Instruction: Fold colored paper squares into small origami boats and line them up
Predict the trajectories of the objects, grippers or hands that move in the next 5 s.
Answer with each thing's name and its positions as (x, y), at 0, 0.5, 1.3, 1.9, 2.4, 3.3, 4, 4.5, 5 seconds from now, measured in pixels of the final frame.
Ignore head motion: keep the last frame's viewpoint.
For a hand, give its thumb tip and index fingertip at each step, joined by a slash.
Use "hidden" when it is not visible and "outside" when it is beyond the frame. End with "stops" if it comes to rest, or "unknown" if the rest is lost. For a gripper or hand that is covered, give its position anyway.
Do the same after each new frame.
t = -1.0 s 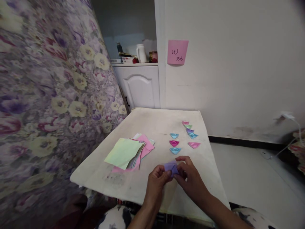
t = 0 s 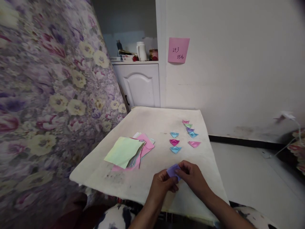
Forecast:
left hand: (179, 178)/(177, 178) (176, 174)/(172, 177) (176, 171)/(174, 172) (173, 171)/(172, 170) (178, 174)/(176, 176) (172, 173)/(174, 174) (169, 170)/(171, 172) (175, 174)/(174, 175) (177, 176)/(175, 179)
right hand: (176, 170)/(178, 174) (178, 171)/(177, 165) (178, 172)/(175, 173) (181, 176)/(173, 172) (177, 171)/(177, 171) (180, 174)/(173, 172) (181, 180)/(168, 173) (177, 170)/(177, 166) (175, 170)/(176, 167)

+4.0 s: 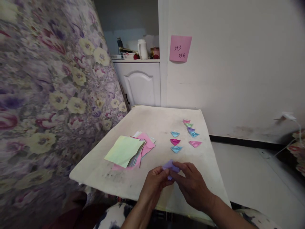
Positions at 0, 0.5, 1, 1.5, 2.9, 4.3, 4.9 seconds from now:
purple folded origami paper: (171, 168) (174, 173) (177, 175) (179, 176) (176, 174) (175, 180) (174, 181)
left hand: (170, 169)/(172, 171) (176, 173)/(175, 174) (178, 175)/(177, 178) (178, 179)/(178, 178) (176, 176)/(173, 174) (176, 181)/(174, 181) (175, 173)/(174, 182)
right hand: (182, 180)/(169, 172) (178, 170)/(178, 165) (177, 170)/(177, 166) (179, 170)/(180, 170) (180, 177)/(177, 173) (178, 177)/(176, 175) (174, 173)/(178, 177)

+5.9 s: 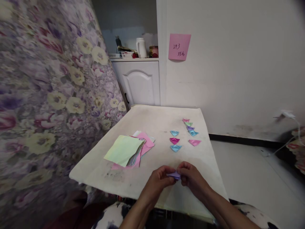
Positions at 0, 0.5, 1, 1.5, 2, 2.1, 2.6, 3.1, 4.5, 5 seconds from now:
left hand: (176, 179)/(176, 173) (175, 176)/(176, 173) (176, 177)/(176, 172) (169, 169)/(171, 167) (170, 171)/(172, 168) (171, 172)/(172, 168) (170, 170)/(171, 169) (170, 170)/(172, 170) (168, 175)/(170, 169) (172, 174)/(170, 168)
right hand: (177, 170)/(181, 171) (177, 170)/(181, 171) (176, 169)/(180, 170) (179, 170)/(178, 166) (179, 169)/(179, 168) (178, 168)/(179, 169) (177, 171)/(178, 172) (178, 171)/(178, 172) (180, 171)/(175, 172) (174, 173)/(176, 174)

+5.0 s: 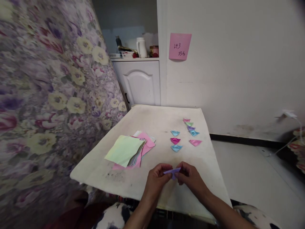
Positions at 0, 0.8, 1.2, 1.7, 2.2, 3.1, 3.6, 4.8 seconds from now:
purple folded origami paper: (173, 172) (176, 167) (179, 165) (178, 161) stops
left hand: (173, 174)/(171, 168) (175, 166)/(175, 175) (179, 164)/(179, 171) (179, 162)/(179, 162) stops
right hand: (175, 174)/(177, 174) (176, 170)/(181, 172) (181, 167)/(183, 167) (186, 163)/(186, 160) (188, 161)/(187, 163) (187, 162)/(187, 158) (185, 163)/(185, 158) (189, 163)/(186, 165)

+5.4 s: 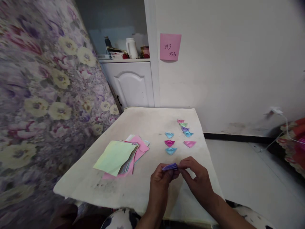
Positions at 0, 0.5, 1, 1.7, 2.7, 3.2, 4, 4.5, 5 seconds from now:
purple folded origami paper: (171, 167) (171, 168) (171, 168) (171, 167) (174, 165) (173, 168) (175, 171) (175, 173) (175, 171)
right hand: (182, 169)/(179, 169) (182, 170)/(177, 170) (182, 172)/(177, 172) (180, 173)/(172, 168) (181, 170)/(175, 167) (181, 167)/(176, 168) (181, 170)/(177, 168) (181, 171)/(176, 172) (182, 171)/(176, 172)

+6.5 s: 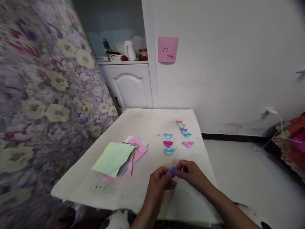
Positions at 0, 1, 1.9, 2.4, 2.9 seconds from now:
purple folded origami paper: (173, 172) (172, 169) (173, 156) (167, 155) (164, 155)
left hand: (173, 172)/(172, 174) (167, 166)/(169, 177) (177, 157)/(176, 160) (171, 156)/(167, 156) (168, 157)/(166, 156)
right hand: (175, 173)/(177, 174) (176, 169)/(181, 173) (178, 157)/(182, 162) unknown

